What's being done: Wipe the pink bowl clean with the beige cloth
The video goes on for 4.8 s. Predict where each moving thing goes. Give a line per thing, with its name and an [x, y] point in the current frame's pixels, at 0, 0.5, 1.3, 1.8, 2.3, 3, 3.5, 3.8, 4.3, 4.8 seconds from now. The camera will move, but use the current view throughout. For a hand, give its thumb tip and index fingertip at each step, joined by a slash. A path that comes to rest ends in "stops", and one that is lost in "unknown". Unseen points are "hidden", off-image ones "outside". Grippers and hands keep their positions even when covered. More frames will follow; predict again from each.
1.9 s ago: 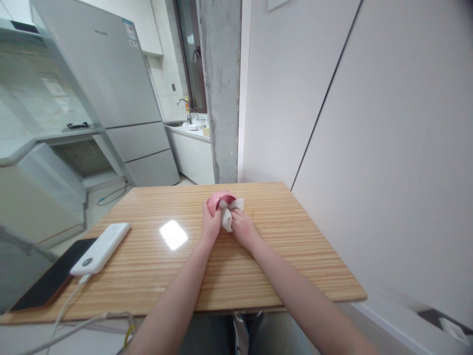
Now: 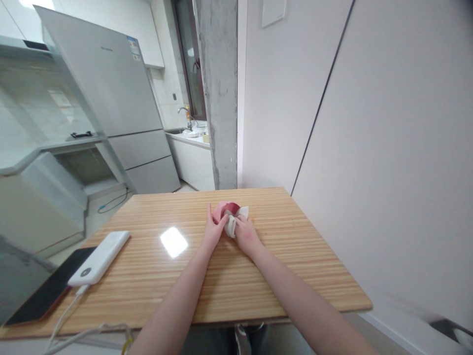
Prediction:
right hand: [231, 228]/[228, 225] [231, 228]/[228, 226] [230, 227]/[228, 224] [231, 230]/[228, 226] [229, 230]/[225, 226] [229, 230]/[226, 228] [229, 231]/[224, 228] [230, 227]/[227, 224] [230, 228]/[226, 226] [240, 225]/[232, 209]

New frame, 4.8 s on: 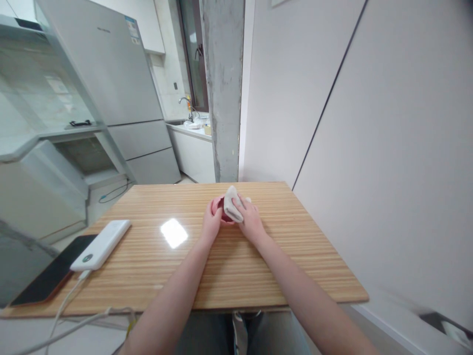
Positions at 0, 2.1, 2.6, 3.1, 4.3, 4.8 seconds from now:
pink bowl: [225, 211] [228, 213] [229, 213] [227, 209] [234, 219] [231, 219]
left hand: [220, 207]/[218, 199] [224, 204]/[225, 199] [229, 205]/[228, 198] [225, 202]/[224, 197] [229, 205]/[230, 201] [227, 205]/[230, 203]
right hand: [239, 218]/[232, 201] [241, 213]/[233, 204] [241, 213]/[235, 207] [239, 215]/[234, 205] [243, 213]/[237, 209] [243, 214]/[236, 209]

